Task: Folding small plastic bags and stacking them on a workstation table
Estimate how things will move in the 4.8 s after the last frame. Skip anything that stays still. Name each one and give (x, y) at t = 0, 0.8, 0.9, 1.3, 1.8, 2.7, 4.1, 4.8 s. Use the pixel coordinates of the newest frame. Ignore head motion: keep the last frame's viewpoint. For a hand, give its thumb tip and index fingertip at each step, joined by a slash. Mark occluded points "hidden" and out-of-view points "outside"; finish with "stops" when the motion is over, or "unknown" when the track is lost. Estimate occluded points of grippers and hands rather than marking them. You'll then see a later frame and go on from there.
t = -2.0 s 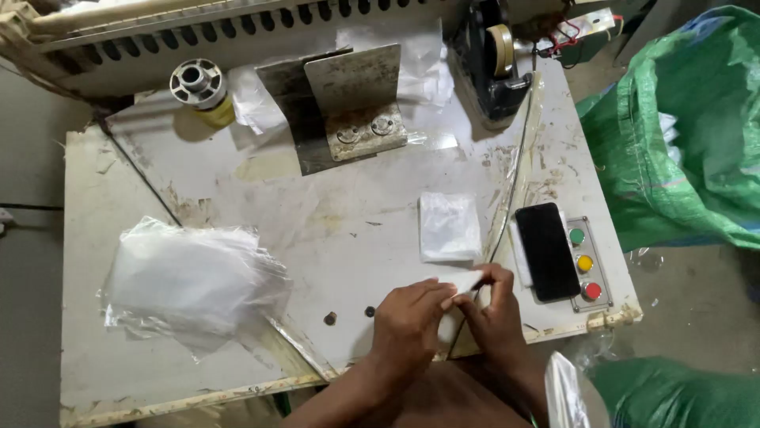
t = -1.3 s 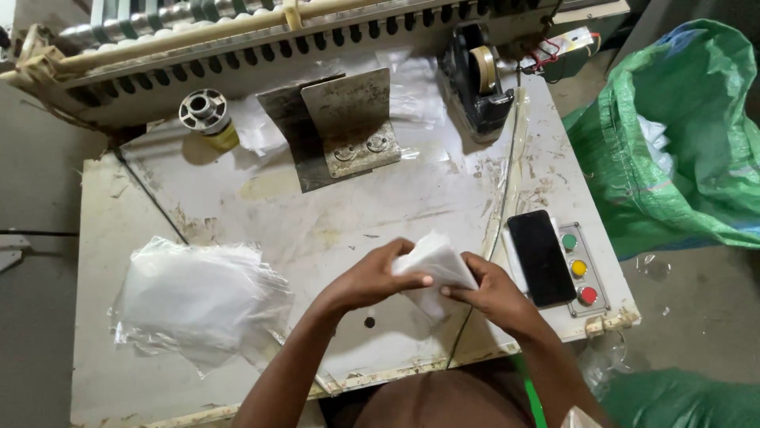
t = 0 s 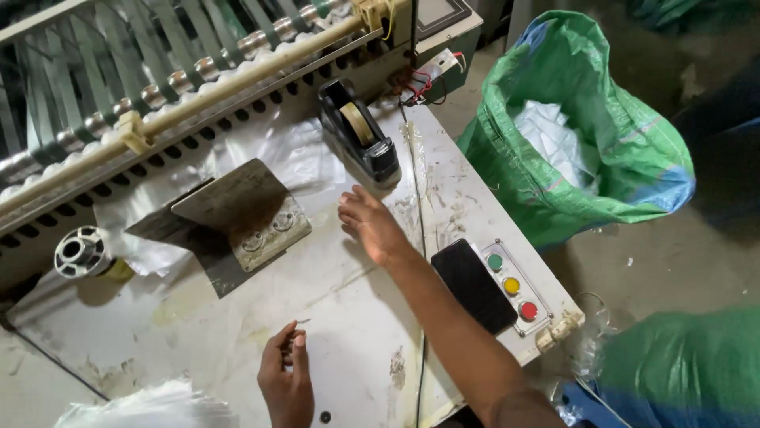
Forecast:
bundle of clear plastic bags: (145, 238) (145, 238) (153, 252) (181, 227) (331, 187) (322, 411) (240, 372) (308, 365)
bundle of clear plastic bags: (291, 157) (281, 150) (276, 153) (322, 140) (416, 211) (345, 339) (349, 326) (359, 285)
left hand: (298, 338)/(295, 325) (307, 330)/(299, 314) (304, 332)/(297, 318) (291, 345)/(287, 335) (359, 288)/(364, 273) outside (180, 423)/(184, 416) (271, 385)/(281, 391)
right hand: (340, 202)/(353, 190) (306, 144)/(301, 149) (280, 133)/(287, 141) (308, 149)/(311, 142) (424, 234)/(422, 227) (329, 383)/(318, 354) (358, 308)/(364, 293) (271, 420)/(297, 390)

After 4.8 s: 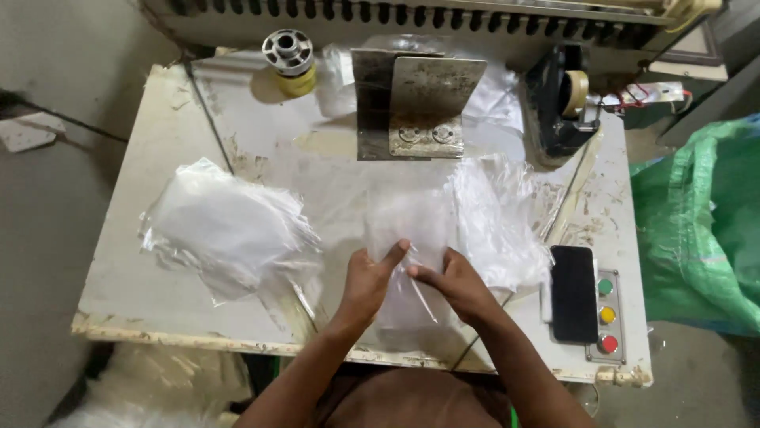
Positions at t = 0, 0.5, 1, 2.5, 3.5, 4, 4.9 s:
bundle of clear plastic bags: (410, 256) (434, 358) (412, 351) (429, 282) (412, 263) (421, 244) (394, 277)
left hand: (413, 242)/(411, 254) (388, 343)/(406, 336) (385, 362)/(402, 355) (291, 276)/(285, 272) (371, 278)/(367, 254) (427, 278)/(431, 256) (399, 287)/(385, 248)
right hand: (400, 267)/(416, 263) (487, 372)/(433, 350) (442, 355)/(421, 312) (444, 290)/(445, 274) (425, 271)/(414, 261) (433, 263)/(434, 236) (403, 271)/(400, 282)

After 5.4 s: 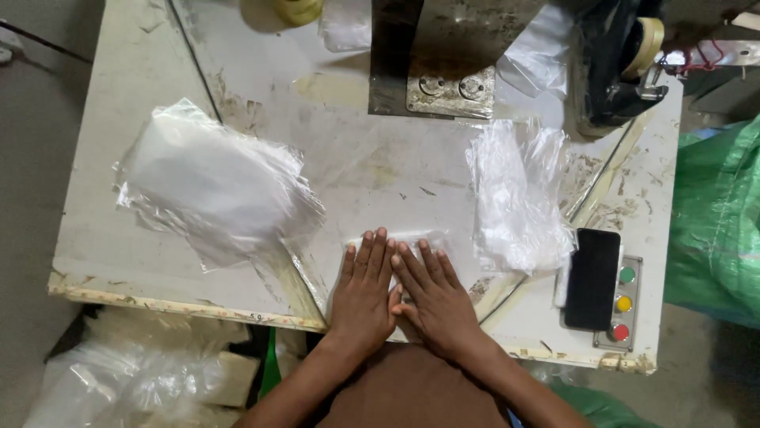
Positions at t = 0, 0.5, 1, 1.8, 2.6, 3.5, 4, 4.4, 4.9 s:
bundle of clear plastic bags: (398, 259) (416, 264) (428, 325) (435, 338) (454, 255) (491, 281) (490, 293) stops
bundle of clear plastic bags: (520, 199) (520, 199) (520, 199) (520, 199) (520, 199) (520, 199) (514, 197) (535, 198) (442, 384)
left hand: (402, 285)/(393, 241) (410, 277)/(392, 228) (409, 298)/(414, 291) (424, 305)/(417, 300) (429, 273)/(449, 262) (485, 295)/(504, 290) (482, 197)/(472, 187) (519, 205)/(461, 186) (399, 363)/(416, 364)
right hand: (388, 308)/(392, 258) (426, 271)/(429, 239) (439, 296)/(426, 300) (434, 302)/(430, 298) (647, 70)/(628, 89) (492, 295)/(509, 295) (518, 198)/(548, 197) (545, 205)/(546, 188) (477, 402)/(439, 384)

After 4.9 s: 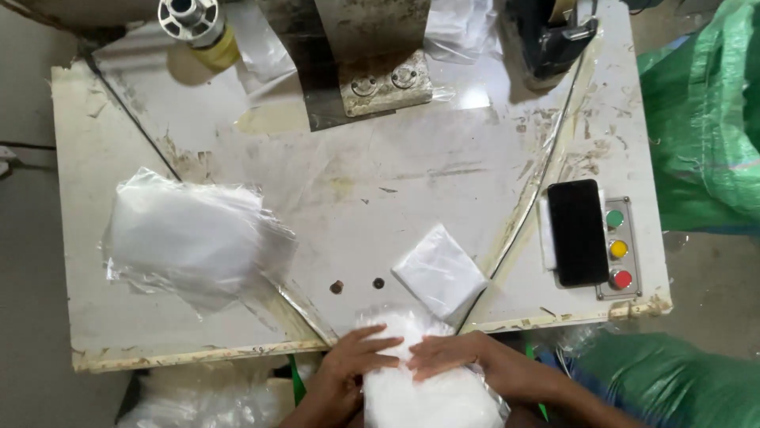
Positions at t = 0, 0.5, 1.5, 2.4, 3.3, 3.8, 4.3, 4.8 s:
bundle of clear plastic bags: (425, 374) (406, 365) (388, 288) (364, 283) (365, 232) (393, 271) (385, 263) (397, 275)
left hand: (381, 363)/(398, 361) (365, 366)/(388, 361) (342, 306)/(319, 265) (337, 305)/(341, 282) (426, 315)/(448, 302) (398, 290)/(372, 245) (391, 285)/(370, 244) (400, 286)/(365, 241)
right hand: (446, 390)/(414, 377) (428, 369)/(396, 355) (395, 295)/(394, 275) (372, 294)/(370, 287) (417, 250)/(407, 252) (410, 240)/(404, 248) (381, 315)/(375, 259) (404, 275)/(398, 243)

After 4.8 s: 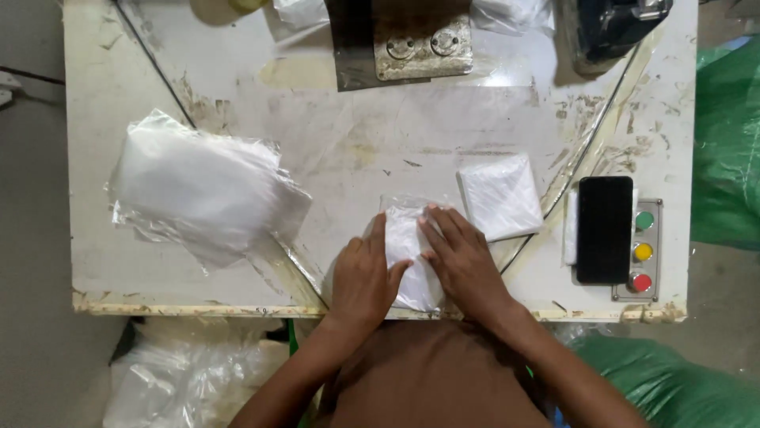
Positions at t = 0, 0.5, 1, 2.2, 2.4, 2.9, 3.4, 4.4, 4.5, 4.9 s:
bundle of clear plastic bags: (412, 253) (421, 290) (424, 293) (429, 225) (444, 221) (511, 252) (503, 218) hidden hidden hidden
left hand: (414, 265)/(383, 214) (408, 270)/(412, 269) (420, 261)/(417, 242) (412, 252)/(434, 238) (457, 260)/(459, 250) (495, 254)/(507, 247) (507, 237)/(506, 180) unknown
right hand: (420, 254)/(417, 220) (439, 269)/(423, 271) (437, 260)/(430, 254) (599, 79)/(588, 93) (480, 211)/(483, 202) (508, 259)/(530, 239) (513, 237)/(526, 217) (565, 55)/(572, 32) (551, 31)/(554, 25) outside

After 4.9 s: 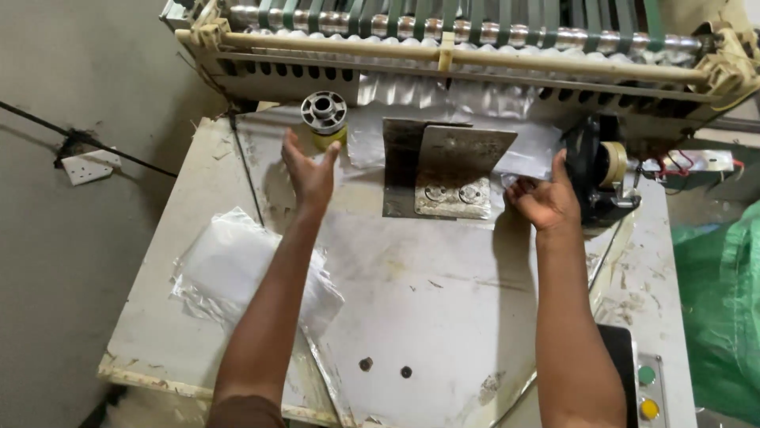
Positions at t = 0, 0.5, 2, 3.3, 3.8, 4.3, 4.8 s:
bundle of clear plastic bags: (368, 140) (368, 140) (520, 148) (368, 391) (368, 357) (349, 320) (348, 350)
bundle of clear plastic bags: (531, 151) (531, 150) (558, 166) (496, 336) (519, 373) (556, 349) (542, 353)
left hand: (339, 147)/(289, 130) (345, 113)/(307, 98) (456, 280)/(454, 263) (391, 383)/(379, 372) (383, 362)/(393, 342) (349, 328)/(342, 362) (343, 366)/(325, 401)
right hand: (564, 149)/(523, 168) (559, 158)/(538, 167) (543, 168)/(539, 167) (449, 389)/(423, 302) (481, 353)/(483, 356) (540, 277)/(557, 250) (486, 223)/(498, 201)

